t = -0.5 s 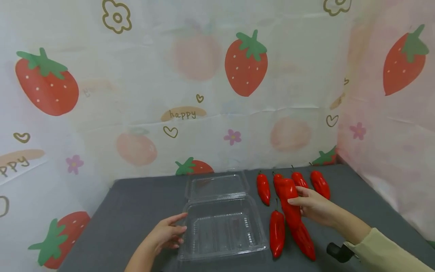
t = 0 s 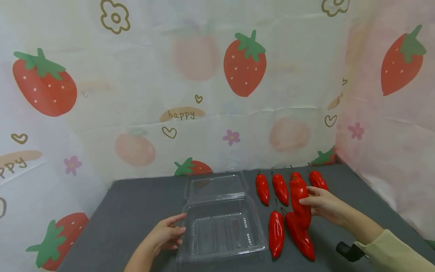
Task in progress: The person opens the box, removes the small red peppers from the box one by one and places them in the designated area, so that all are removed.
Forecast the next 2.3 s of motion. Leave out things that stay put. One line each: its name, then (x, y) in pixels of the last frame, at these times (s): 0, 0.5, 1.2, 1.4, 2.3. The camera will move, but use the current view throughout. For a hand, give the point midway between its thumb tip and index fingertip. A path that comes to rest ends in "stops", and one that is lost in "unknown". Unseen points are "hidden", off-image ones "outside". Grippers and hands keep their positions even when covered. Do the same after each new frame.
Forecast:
red pepper: (300, 203) (308, 206) (317, 216) (318, 219) (323, 230)
right hand: (290, 190) (300, 193) (307, 201) (308, 203) (308, 219)

